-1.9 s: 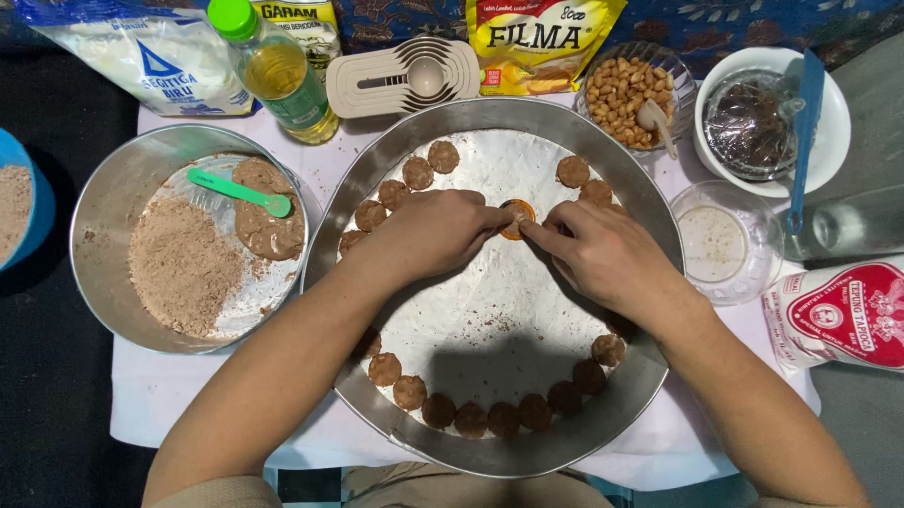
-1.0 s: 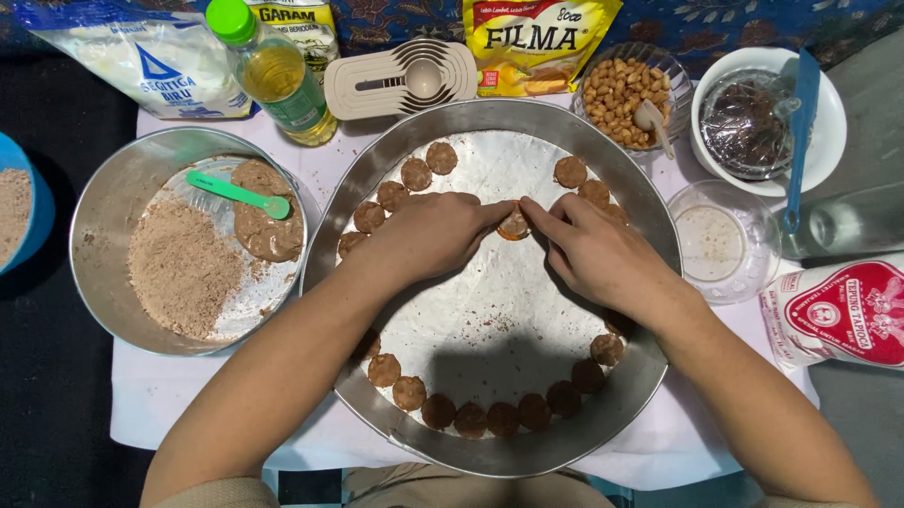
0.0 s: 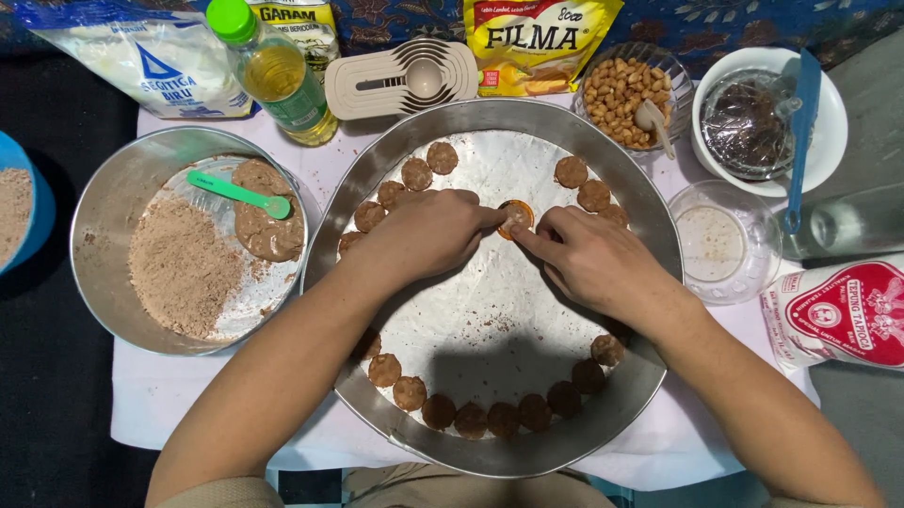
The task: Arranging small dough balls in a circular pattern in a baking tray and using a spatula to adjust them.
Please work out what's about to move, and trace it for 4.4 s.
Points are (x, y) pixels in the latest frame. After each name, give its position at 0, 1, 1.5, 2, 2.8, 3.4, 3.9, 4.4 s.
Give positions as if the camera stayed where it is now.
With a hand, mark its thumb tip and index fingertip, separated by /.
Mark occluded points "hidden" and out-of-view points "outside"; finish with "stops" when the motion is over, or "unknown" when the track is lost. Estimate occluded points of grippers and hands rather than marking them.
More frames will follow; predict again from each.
left hand: (473, 233)/(488, 235) (471, 235)/(496, 233) (474, 237)/(492, 240) (475, 242)/(492, 243) (490, 227)/(526, 201) (478, 254)/(515, 220) (478, 252)/(511, 221) (477, 252)/(505, 229)
right hand: (543, 258)/(518, 238) (556, 253)/(521, 213) (555, 256)/(522, 221) (548, 262)/(522, 242) (552, 253)/(524, 219) (563, 241)/(518, 225) stops

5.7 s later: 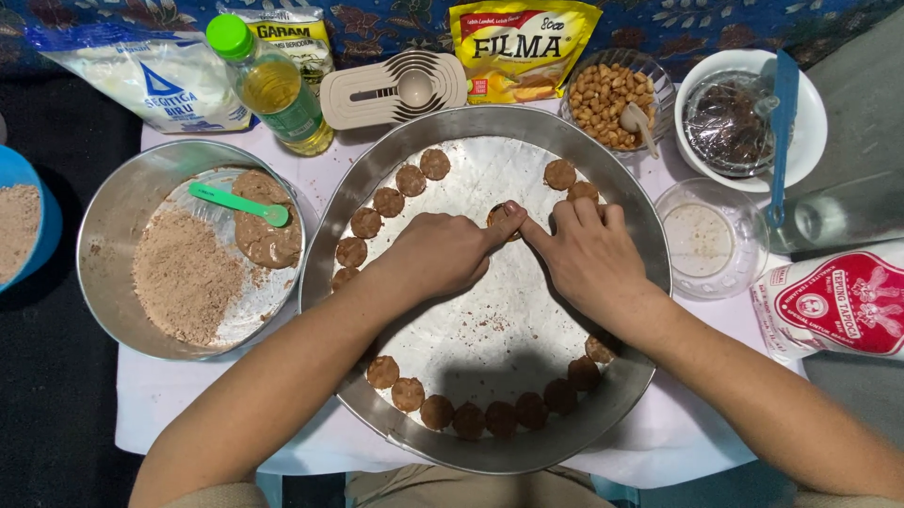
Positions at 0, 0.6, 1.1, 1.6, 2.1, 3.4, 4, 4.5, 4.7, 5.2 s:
left hand: (477, 252)/(516, 213) (480, 254)/(513, 212) (481, 250)/(513, 215) (482, 253)/(510, 220) (480, 251)/(505, 223) (480, 237)/(502, 209) (468, 242)/(498, 215) stops
right hand: (557, 241)/(519, 217) (554, 243)/(517, 215) (550, 241)/(521, 222) (547, 243)/(517, 223) (547, 242)/(512, 222) (547, 234)/(513, 214) (543, 237)/(520, 231) (535, 245)/(515, 241) (529, 249)/(506, 240) (522, 251)/(500, 237)

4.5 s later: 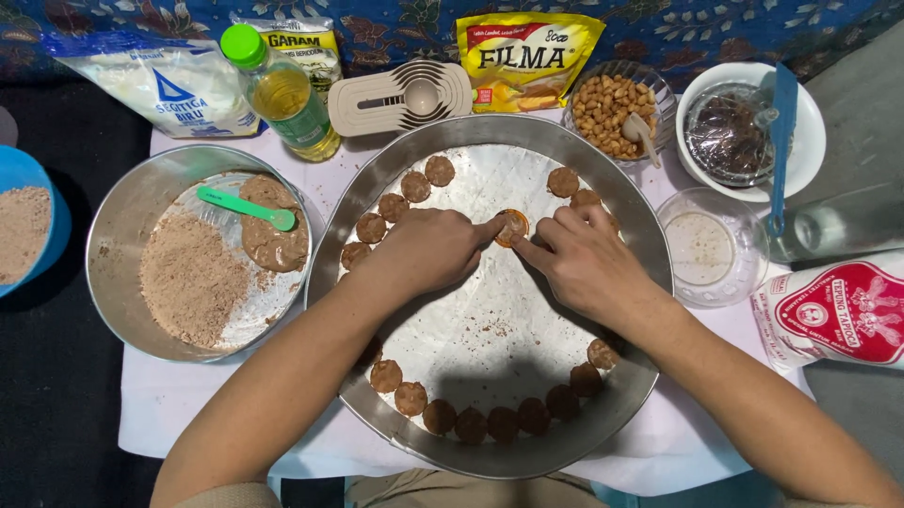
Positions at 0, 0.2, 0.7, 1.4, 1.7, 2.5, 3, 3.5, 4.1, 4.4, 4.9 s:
left hand: (471, 248)/(500, 224) (472, 248)/(500, 224) (472, 248)/(498, 227) (478, 253)/(493, 248) (481, 265)/(499, 260) (472, 247)/(499, 224) (473, 247)/(498, 224) (474, 248)/(499, 225) (474, 245)/(494, 229) (483, 236)/(490, 212) (487, 243)/(483, 235)
right hand: (538, 252)/(519, 247) (532, 255)/(509, 247) (526, 257)/(504, 243) (541, 250)/(521, 230) (542, 242)/(505, 220) (544, 249)/(518, 238) (541, 249)/(525, 238) (543, 250)/(518, 228) (545, 256)/(522, 231) (530, 250)/(525, 202) (526, 244)/(523, 208)

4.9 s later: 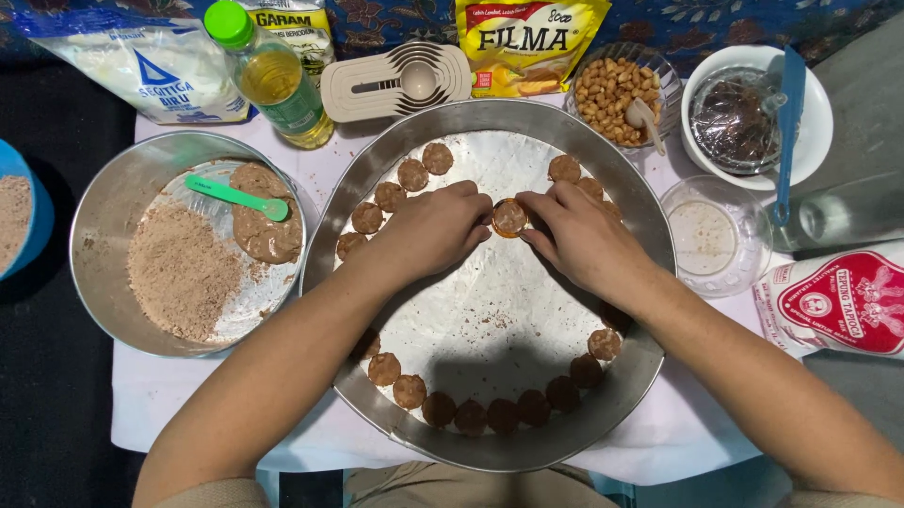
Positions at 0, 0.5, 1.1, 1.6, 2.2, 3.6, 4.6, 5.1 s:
small orange ring cutter: (508, 217) (511, 216) (511, 218) (511, 216) (511, 215) (519, 220) (529, 209) (536, 205)
left hand: (486, 233)/(481, 225) (485, 229)/(490, 202) (484, 230)/(485, 209) (496, 235)/(499, 198) (499, 235)/(501, 197) (525, 213)/(516, 210) (527, 215)/(521, 225) (531, 214)/(528, 225)
right hand: (526, 234)/(522, 197) (532, 233)/(521, 198) (533, 210)/(523, 193) (522, 238)/(525, 196) (520, 237)/(524, 195) (526, 213)/(529, 202) (537, 205)/(531, 196) (543, 204)/(529, 191)

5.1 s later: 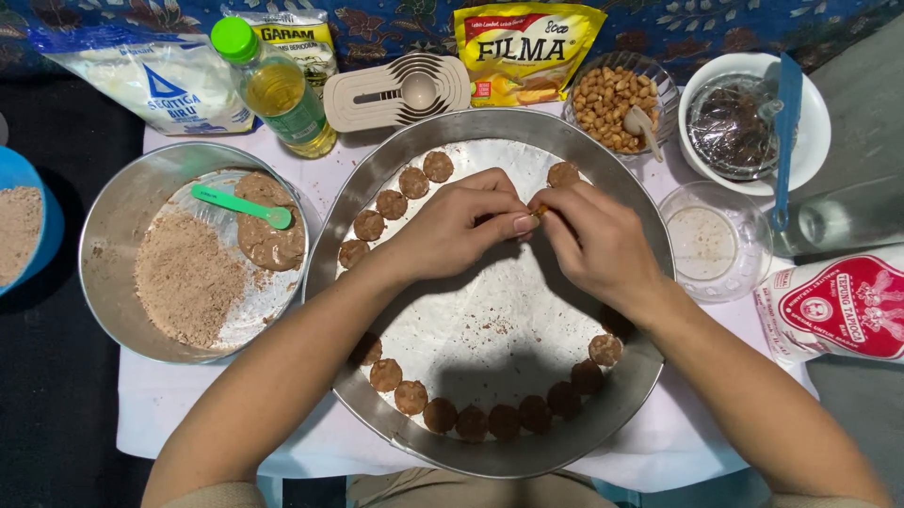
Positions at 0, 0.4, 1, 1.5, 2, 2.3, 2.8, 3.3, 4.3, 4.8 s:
small orange ring cutter: (535, 213) (534, 212) (538, 212) (546, 203) (536, 218) (539, 220) (537, 209) (520, 304) (520, 313) (520, 313)
left hand: (530, 222)/(528, 232) (527, 221)/(528, 229) (523, 221)/(526, 229) (520, 212)/(531, 215) (522, 223)/(508, 224) (530, 223)/(514, 233) (527, 223)/(525, 227) (469, 249)/(472, 237) (500, 297)/(503, 230) (498, 305)/(494, 237)
right hand: (543, 212)/(528, 199) (542, 207)/(528, 197) (546, 212)/(535, 200) (549, 210)/(545, 202) (539, 222)/(532, 216) (539, 226)/(529, 220) (549, 207)/(543, 197) (524, 296)/(526, 291) (542, 268)/(515, 229) (545, 263)/(512, 223)

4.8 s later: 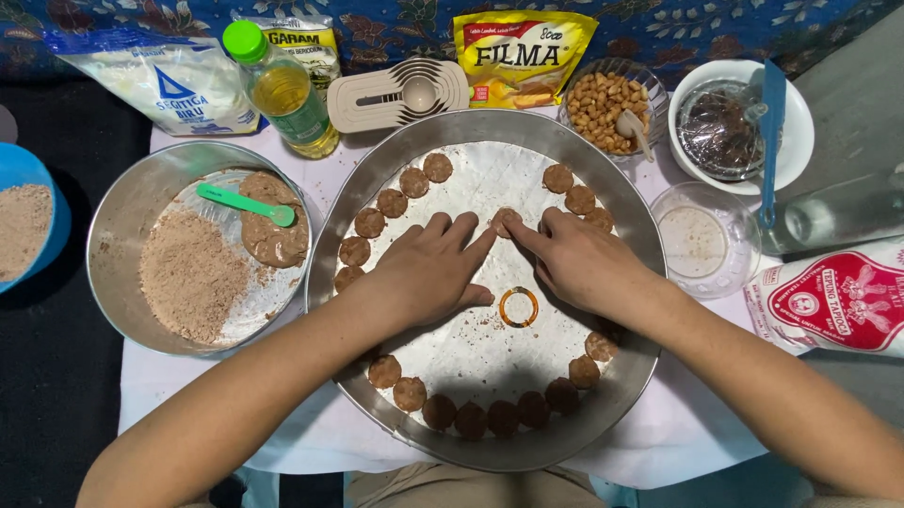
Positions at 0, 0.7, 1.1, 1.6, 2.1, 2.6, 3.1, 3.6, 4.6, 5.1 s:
left hand: (497, 299)/(493, 235) (489, 294)/(484, 241) (487, 294)/(484, 240) (487, 293)/(484, 240) (486, 293)/(484, 241) (481, 293)/(483, 240) (481, 294)/(484, 240) (480, 294)/(475, 241) (498, 289)/(504, 224) (497, 288)/(505, 224)
right hand: (543, 259)/(510, 221) (540, 257)/(507, 236) (541, 258)/(507, 234) (543, 258)/(508, 225) (540, 256)/(504, 233) (536, 266)/(503, 248) (537, 261)/(505, 243) (539, 258)/(502, 241) (541, 285)/(524, 228) (540, 290)/(526, 236)

